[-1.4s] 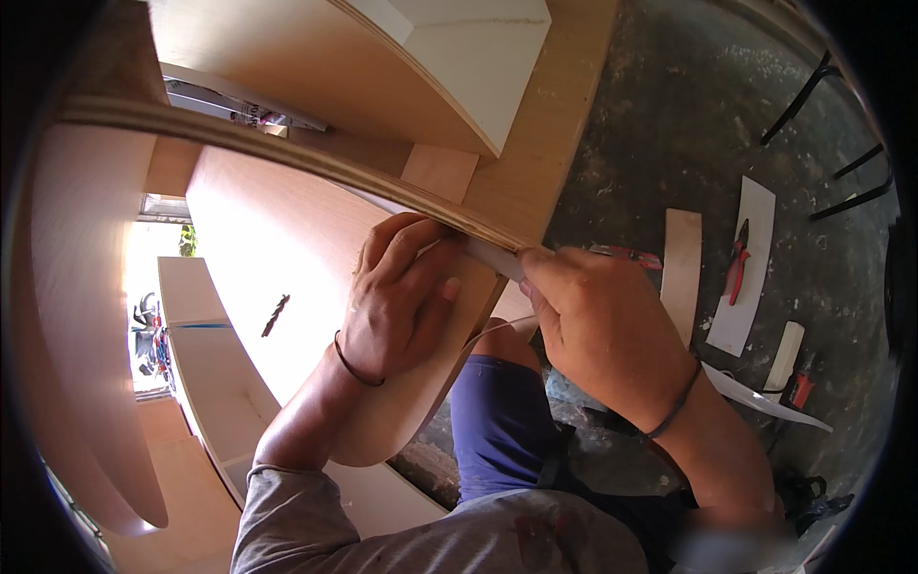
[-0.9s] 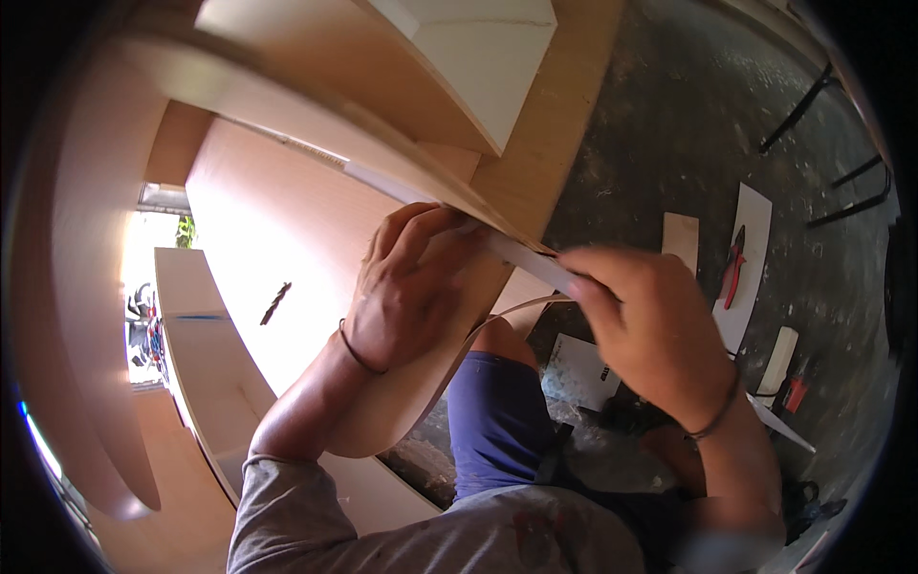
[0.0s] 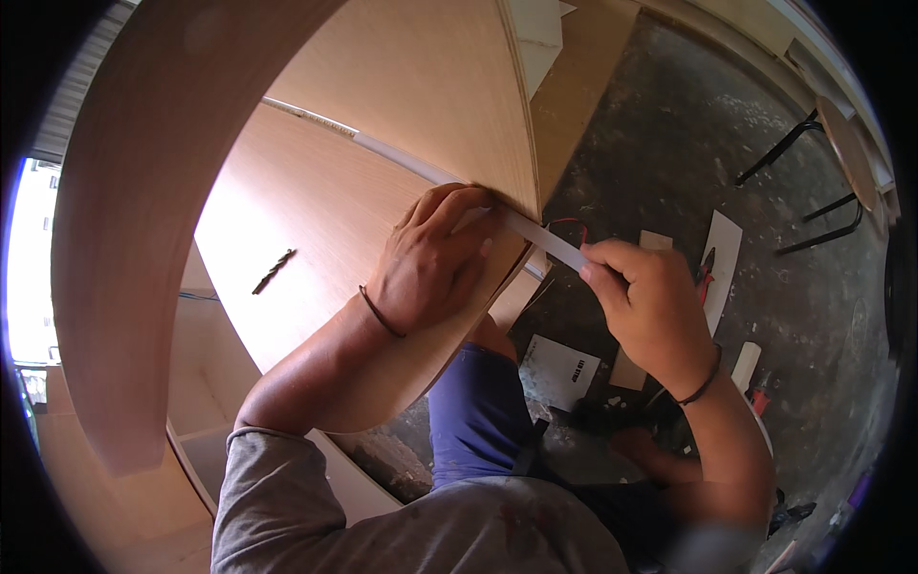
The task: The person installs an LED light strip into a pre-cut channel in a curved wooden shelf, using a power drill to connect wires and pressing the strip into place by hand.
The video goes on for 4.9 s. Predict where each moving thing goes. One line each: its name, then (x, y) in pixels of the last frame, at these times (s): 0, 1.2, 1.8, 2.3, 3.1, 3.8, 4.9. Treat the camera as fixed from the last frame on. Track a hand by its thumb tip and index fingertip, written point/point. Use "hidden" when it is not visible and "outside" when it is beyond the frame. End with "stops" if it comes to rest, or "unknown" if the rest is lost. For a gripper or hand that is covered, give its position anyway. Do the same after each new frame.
long white LED diffuser strip: (562, 251) (578, 262) (583, 266) (563, 251) (542, 239) (565, 251) (582, 266)
left hand: (481, 248)/(496, 212) (526, 272)/(514, 221) (527, 284)/(524, 218) (533, 282)/(531, 227) (517, 271)/(522, 215) (526, 281)/(516, 242) (525, 309)/(543, 298)
right hand: (593, 266)/(594, 267) (588, 318)/(578, 288) (623, 289)/(621, 279) (593, 260)/(598, 263) (549, 236)/(570, 257) (597, 271)/(619, 289) (609, 287)/(605, 299)

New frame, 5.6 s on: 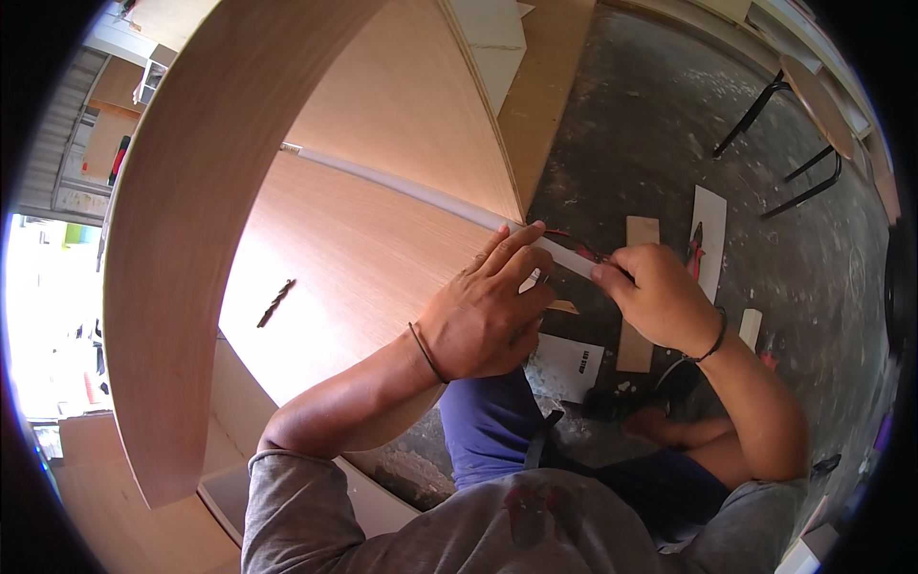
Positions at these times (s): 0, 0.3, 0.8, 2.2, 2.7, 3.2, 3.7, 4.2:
long white LED diffuser strip: (571, 260) (551, 248) (554, 248) (538, 245) (548, 245) (510, 227) (552, 246) (534, 240)
right hand: (597, 268)/(614, 287) (566, 250)/(588, 271) (574, 253)/(593, 274) (560, 251)/(576, 269) (571, 252)/(584, 278) (541, 232)/(552, 253) (583, 260)/(598, 279) (554, 243)/(569, 257)

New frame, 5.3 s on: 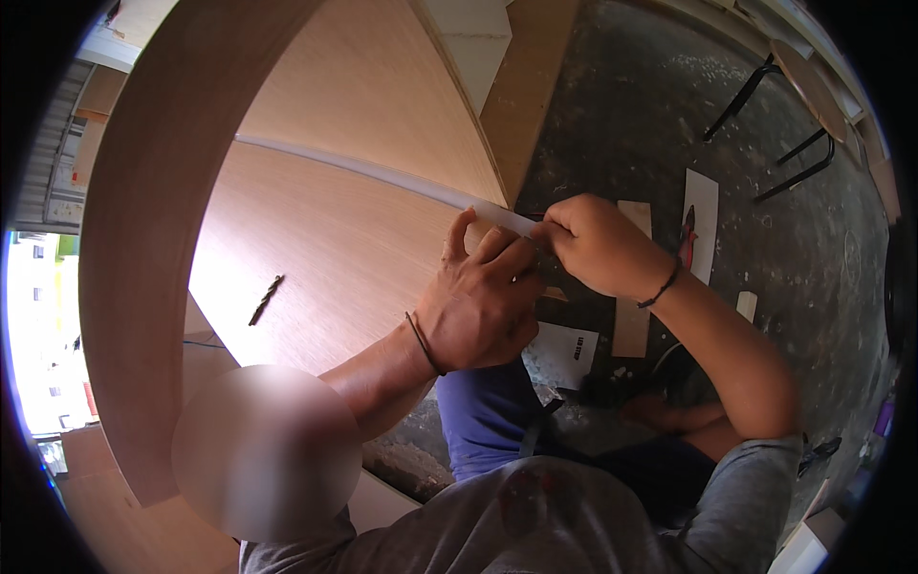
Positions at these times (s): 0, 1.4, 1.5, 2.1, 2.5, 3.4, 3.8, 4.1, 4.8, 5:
long white LED diffuser strip: (519, 224) (511, 218) (512, 218) (499, 213) (499, 214) (496, 210) (496, 216) (498, 222) (504, 229) (508, 223)
left hand: (523, 311)/(533, 293) (370, 192)/(365, 171) (329, 180)/(318, 168) (328, 168)/(310, 145) (312, 173)/(305, 157) (300, 160)/(288, 145) (281, 161)/(277, 144) (275, 159)/(274, 146) (272, 163)/(272, 156) (322, 180)/(333, 158)
right hand: (538, 227)/(552, 243) (551, 238)/(543, 223) (547, 239)/(534, 217) (545, 234)/(522, 210) (546, 244)/(522, 215) (558, 249)/(524, 209) (555, 254)/(522, 211) (557, 253)/(522, 213) (564, 257)/(528, 216) (566, 263)/(532, 223)

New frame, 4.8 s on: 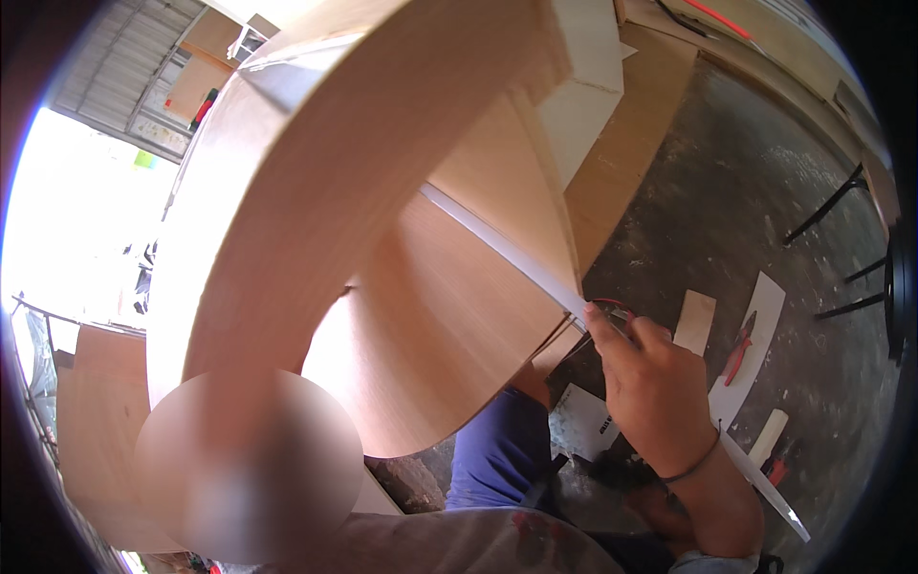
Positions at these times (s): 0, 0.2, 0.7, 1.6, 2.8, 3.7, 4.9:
long white LED diffuser strip: (572, 303) (577, 303) (571, 298) (572, 302) (573, 313) (606, 327) (586, 303)
left hand: (367, 164)/(368, 157) (412, 202)/(427, 184) (408, 216)/(429, 195) (443, 255)/(479, 227) (378, 200)/(383, 181) (520, 310)/(537, 278) (551, 356)/(569, 346)
right hand: (617, 356)/(597, 308) (618, 361)/(599, 315) (617, 358)/(597, 311) (611, 359)/(598, 312) (617, 370)/(608, 325) (639, 362)/(644, 345) (596, 305)/(603, 327)

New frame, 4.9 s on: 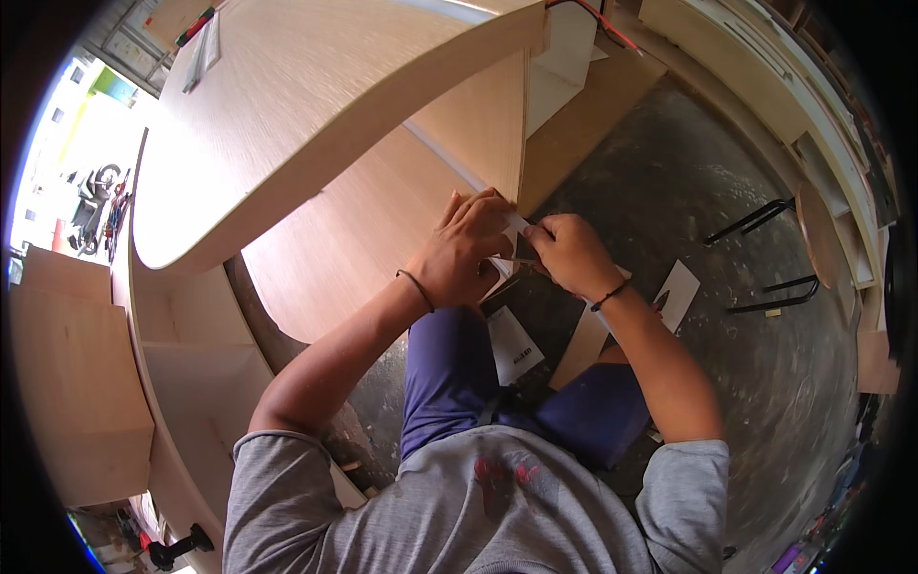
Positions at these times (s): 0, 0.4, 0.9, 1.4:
right hand: (529, 228)/(532, 249) (525, 226)/(533, 253) (540, 240)/(542, 265) (540, 241)/(544, 267)

